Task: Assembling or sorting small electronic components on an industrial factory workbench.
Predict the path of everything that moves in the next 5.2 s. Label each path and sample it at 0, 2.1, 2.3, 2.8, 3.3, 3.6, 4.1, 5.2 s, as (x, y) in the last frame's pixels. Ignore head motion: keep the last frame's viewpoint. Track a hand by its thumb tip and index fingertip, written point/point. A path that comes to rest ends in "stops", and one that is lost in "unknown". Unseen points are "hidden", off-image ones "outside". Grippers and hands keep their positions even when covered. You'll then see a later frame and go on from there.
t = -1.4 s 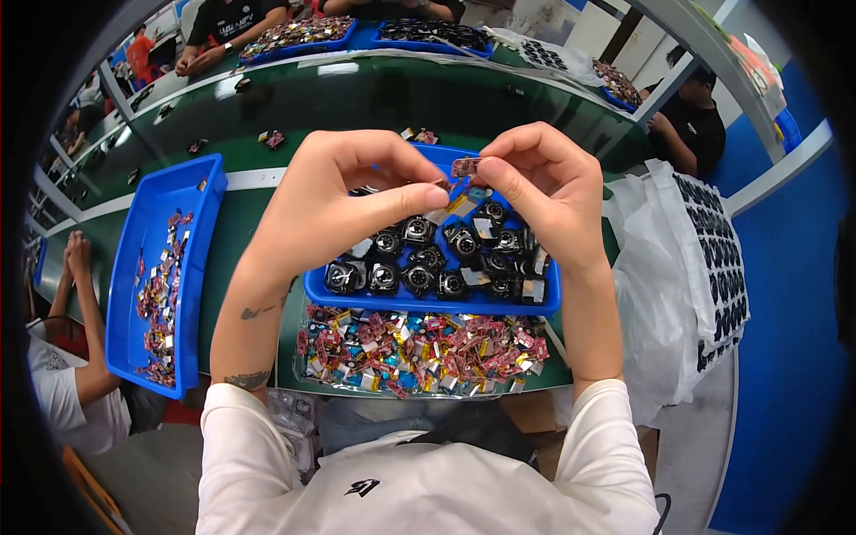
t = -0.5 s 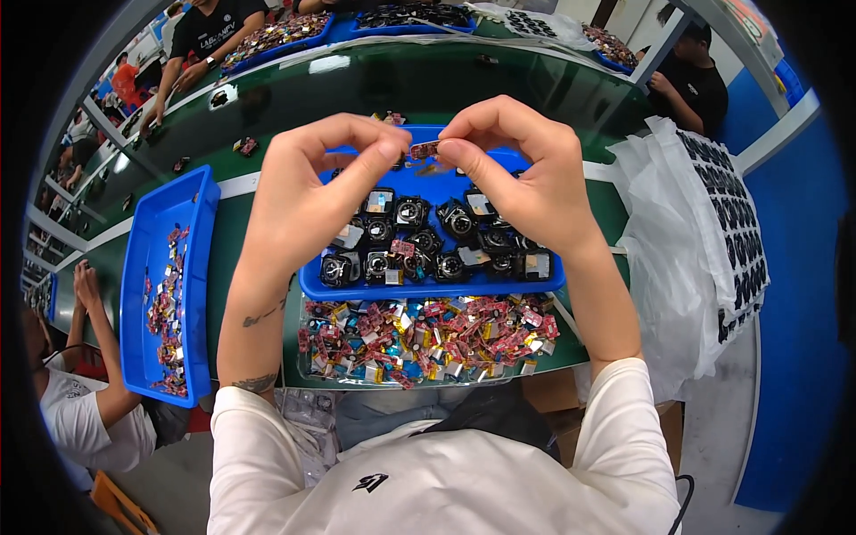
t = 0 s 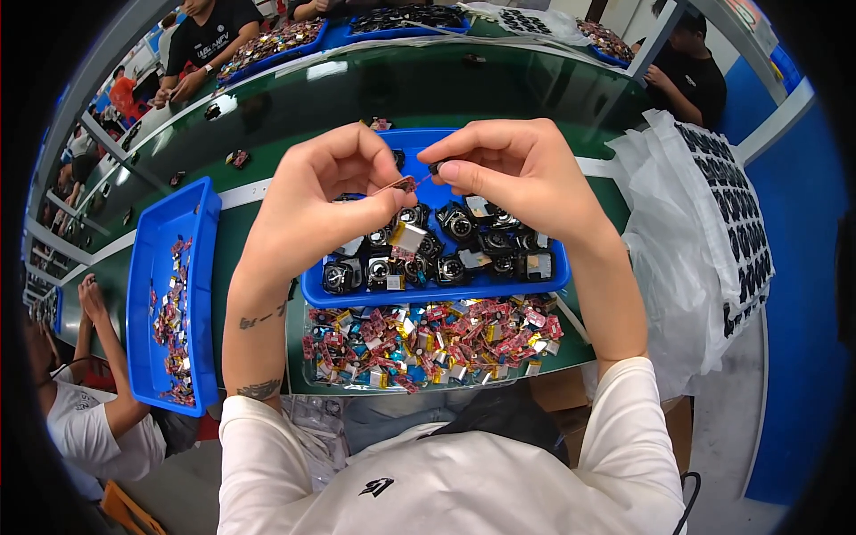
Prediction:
red circuit board with battery: (403, 185) (372, 179) (371, 176) (370, 168) (360, 175) (384, 169) (428, 159) hidden
black watch casing: hidden (444, 158) (435, 159) (427, 170) (420, 174) (425, 166) (450, 151) hidden
left hand: (405, 189)/(399, 172) (407, 184)/(406, 170) (402, 168)/(401, 161) (403, 159)/(398, 161) (401, 161)/(391, 163) (410, 161)/(402, 156) (422, 167)/(419, 171) (367, 121)/(365, 129)
right hand: (445, 173)/(430, 157) (438, 190)/(457, 176) (437, 166)/(437, 150) (427, 171)/(416, 145) (421, 174)/(414, 151) (436, 155)/(424, 135) (447, 143)/(444, 126) (546, 120)/(550, 117)

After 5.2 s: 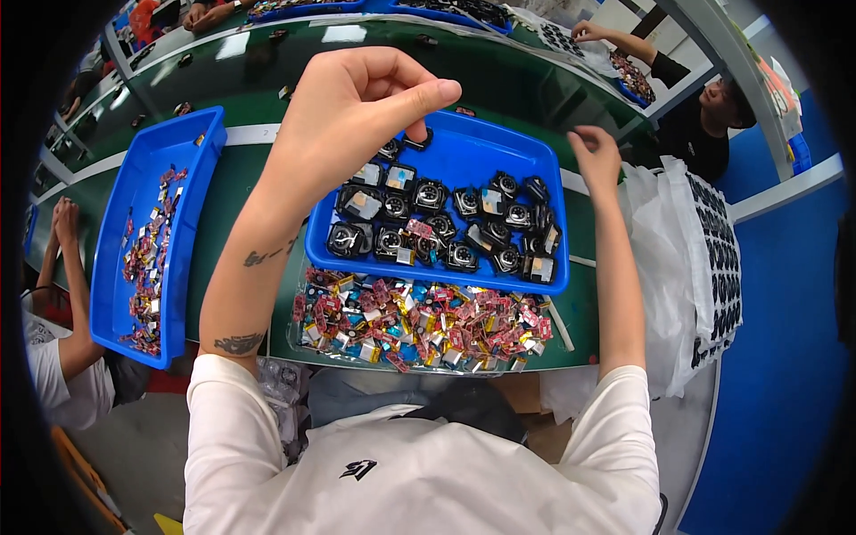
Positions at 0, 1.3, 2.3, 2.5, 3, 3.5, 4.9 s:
red circuit board with battery: (419, 229) (484, 147) (426, 147) (435, 154) (419, 148) (403, 136) (414, 145)
black watch casing: (492, 202) (492, 202) (492, 202) (492, 202) (492, 202) (505, 166) (484, 165)
left hand: (457, 90)/(440, 96) (466, 159)/(460, 144) (479, 165)/(470, 159) (488, 170)/(480, 169) (477, 162)/(470, 161) (474, 152)/(463, 151) (466, 149)/(458, 144)
right hand: (571, 138)/(574, 136) (511, 159)/(511, 150) (520, 159)/(513, 154) (520, 178)/(511, 176) (501, 188)/(500, 165) (503, 169)/(491, 151) (482, 164)/(471, 134)

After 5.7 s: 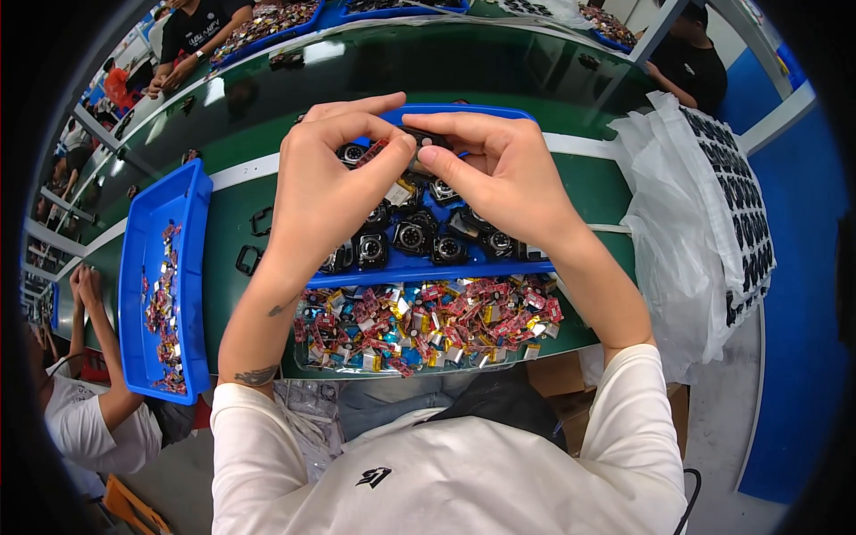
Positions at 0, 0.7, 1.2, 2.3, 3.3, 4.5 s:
red circuit board with battery: (373, 152) (428, 124) (435, 127) (516, 123) stops
black watch casing: (424, 152) (450, 127) (453, 129) (520, 123) stops
red circuit board with battery: hidden hidden hidden hidden (383, 295) (400, 282)
left hand: (405, 144)/(399, 140) (412, 144)/(403, 136) (421, 137)/(410, 140) (343, 79)/(335, 93) (365, 299)/(354, 273) (394, 284)/(381, 278)
right hand: (427, 150)/(410, 123) (458, 117)/(440, 96) (447, 127)/(444, 108) (571, 92)/(576, 95) (405, 293)/(405, 286) (411, 302)/(412, 266)

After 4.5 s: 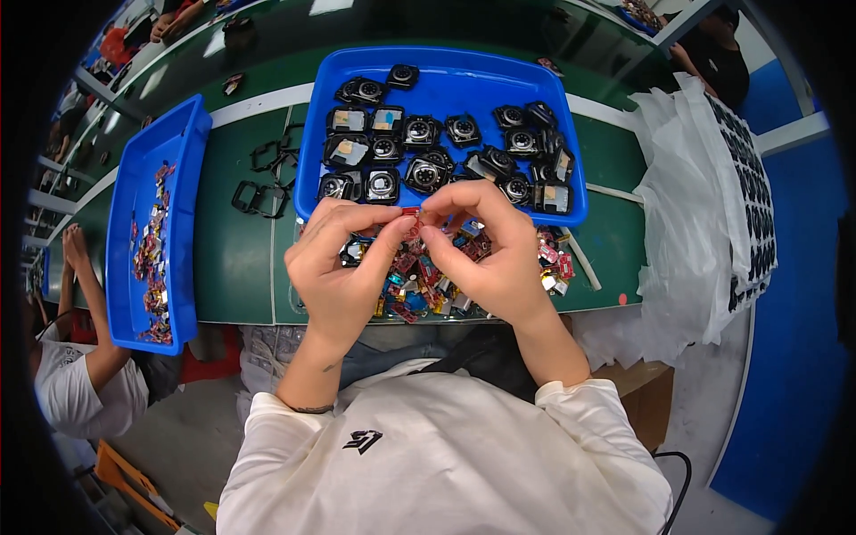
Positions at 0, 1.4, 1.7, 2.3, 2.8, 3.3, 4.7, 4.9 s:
red circuit board with battery: (412, 219) (419, 263) (399, 294) (383, 286) (384, 289) (371, 278) (402, 257) (401, 257)
black watch casing: (498, 160) (498, 160) (498, 160) (498, 160) (498, 160) (495, 161) (456, 246) (453, 249)
left hand: (405, 222)/(392, 214) (409, 281)/(394, 274) (426, 292)/(403, 284) (418, 286)/(417, 274) (420, 293)/(419, 285) (407, 283)/(406, 274) (435, 247)/(432, 242) (433, 245)/(430, 240)
right hand: (422, 242)/(427, 203) (452, 265)/(442, 240) (441, 275)/(437, 259) (449, 277)/(444, 260) (462, 253)/(469, 239) (504, 181)/(498, 151) (458, 255)/(453, 221) (454, 253)/(447, 227)

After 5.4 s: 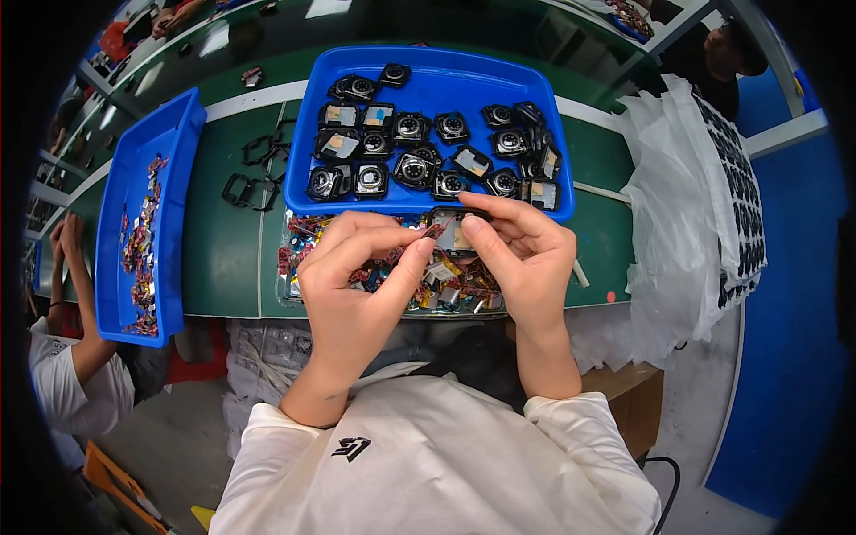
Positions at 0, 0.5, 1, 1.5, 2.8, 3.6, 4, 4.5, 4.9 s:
red circuit board with battery: (432, 233) (435, 242) (417, 246) (421, 228) (538, 68) (494, 65) stops
black watch casing: (452, 230) (458, 240) (444, 246) (456, 235) (543, 64) (497, 67) stops
left hand: (422, 245)/(414, 235) (428, 252)/(419, 249) (433, 243)/(434, 217) (418, 242)/(409, 221) (420, 261)/(409, 267) (488, 333)/(461, 348) (470, 342)/(449, 353) (355, 278)/(337, 280) (361, 223)/(361, 214)
right hand: (471, 225)/(467, 198) (469, 229)/(466, 208) (460, 241)/(445, 202) (470, 232)/(463, 206) (547, 55)/(544, 57) (445, 326)/(471, 317) (443, 335)/(456, 326) (435, 342)/(412, 345) (451, 354)/(444, 362)

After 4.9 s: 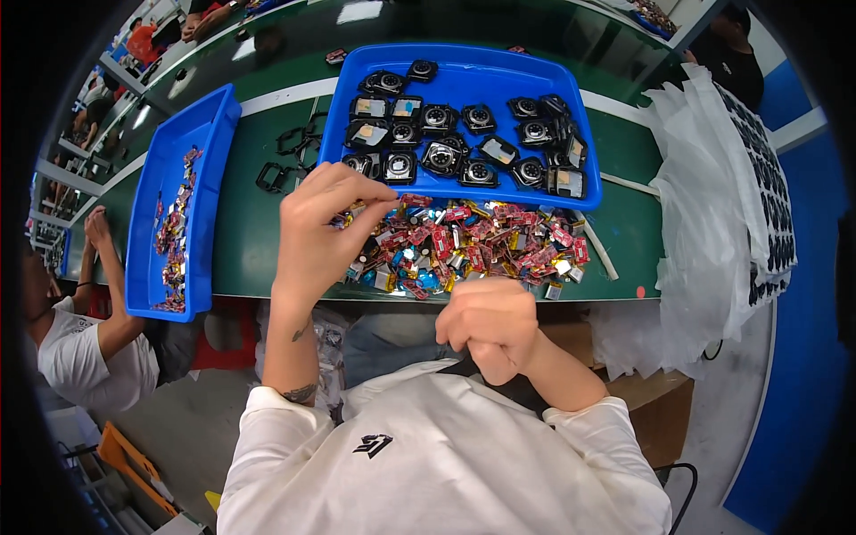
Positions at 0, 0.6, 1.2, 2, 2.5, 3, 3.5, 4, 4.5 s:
red circuit board with battery: (399, 205) (441, 256) (445, 261) (446, 248) (468, 268) (432, 281) (423, 283) (409, 279) (402, 284)
left hand: (387, 206)/(387, 196) (441, 270)/(421, 251) (441, 279)/(434, 239) (447, 265)/(445, 239) (455, 288)/(460, 261) (457, 285)/(455, 282) (453, 280)/(455, 271) (441, 286)/(442, 279) (440, 291)/(437, 282)
right hand: (471, 338)/(464, 346) (464, 261)/(466, 249) (462, 273)/(461, 254) (454, 281)/(462, 272) (482, 267)/(483, 254) (481, 277)/(480, 261) (486, 281)/(480, 282) (533, 229)/(526, 216) (511, 149)/(525, 138)

